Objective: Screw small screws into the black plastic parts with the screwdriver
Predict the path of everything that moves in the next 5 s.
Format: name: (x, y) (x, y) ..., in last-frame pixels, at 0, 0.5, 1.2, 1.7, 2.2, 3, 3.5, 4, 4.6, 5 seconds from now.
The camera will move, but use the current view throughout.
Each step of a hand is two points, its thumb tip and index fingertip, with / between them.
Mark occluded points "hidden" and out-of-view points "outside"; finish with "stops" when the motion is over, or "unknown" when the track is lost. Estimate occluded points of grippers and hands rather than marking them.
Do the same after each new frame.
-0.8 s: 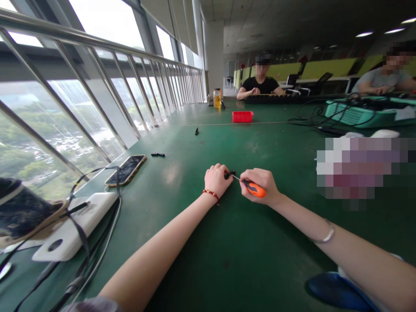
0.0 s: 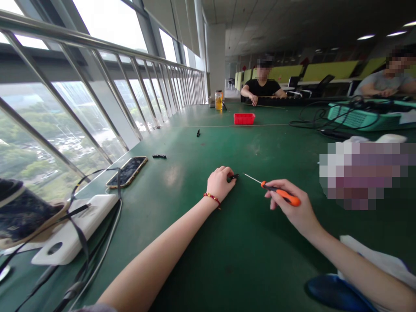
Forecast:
left hand: (234, 180)/(233, 178) (237, 183)/(239, 178) stops
right hand: (270, 190)/(267, 185) (276, 192)/(276, 190) (277, 191)/(277, 192) (278, 190)/(278, 191) (280, 185)/(275, 190) (283, 187)/(285, 182) (284, 187)/(283, 180) stops

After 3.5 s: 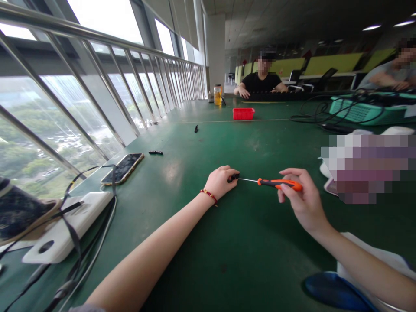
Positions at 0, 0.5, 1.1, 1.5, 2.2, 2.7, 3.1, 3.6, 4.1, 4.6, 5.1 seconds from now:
right hand: (281, 183)/(280, 176) (284, 181)/(278, 178) (282, 183)/(281, 176) (283, 181)/(278, 177) (278, 186)/(278, 179) (279, 186)/(278, 177) (278, 185)/(279, 175) (275, 188)/(279, 174) (275, 187)/(274, 177) (272, 190)/(270, 180) (271, 192)/(269, 180)

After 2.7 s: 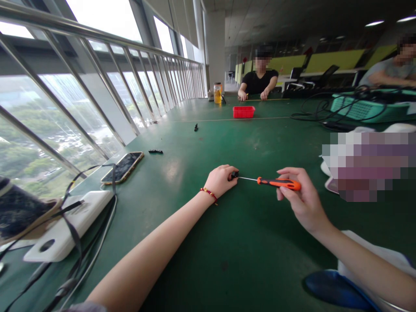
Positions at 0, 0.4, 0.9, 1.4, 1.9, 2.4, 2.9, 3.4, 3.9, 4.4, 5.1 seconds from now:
orange and black screwdriver: (269, 182) (270, 181) (269, 181) (267, 183) (266, 184) (266, 185) (266, 187) (261, 200) (269, 178) (269, 178) (264, 183)
small black plastic part: (233, 175) (233, 175) (233, 175) (232, 174) (232, 175) (232, 175) (232, 175) (232, 175) (238, 171) (259, 189) (259, 193)
left hand: (235, 178)/(238, 174) (235, 178)/(238, 174) (235, 178)/(238, 174) (234, 178)/(236, 175) (233, 179)/(235, 176) (233, 178)/(234, 176) (233, 178)/(234, 176) (233, 178)/(234, 176) (238, 175)/(238, 174) (260, 194)/(259, 191) (257, 197)/(257, 196)
right hand: (280, 184)/(279, 175) (279, 183)/(279, 173) (275, 187)/(279, 172) (275, 185)/(275, 176) (273, 189)/(270, 178) (271, 190)/(269, 178) (269, 192)/(268, 179) (263, 214)/(255, 207) (263, 194)/(263, 188) (261, 193)/(262, 191) (259, 198)/(259, 195)

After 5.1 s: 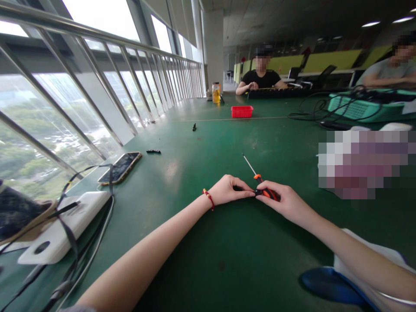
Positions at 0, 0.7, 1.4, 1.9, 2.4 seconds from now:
orange and black screwdriver: (261, 183) (258, 181) (250, 171) (250, 171) (255, 169)
small black plastic part: (256, 192) (250, 187) (238, 181) (238, 179) (236, 176)
left hand: (254, 197)/(254, 196) (249, 190)/(250, 189) (238, 183)/(241, 182) (240, 181)/(242, 181) (236, 177)/(237, 178)
right hand: (257, 197)/(257, 195) (253, 190)/(253, 189) (246, 183)/(244, 179) (246, 181)/(246, 181) (248, 183)/(247, 172)

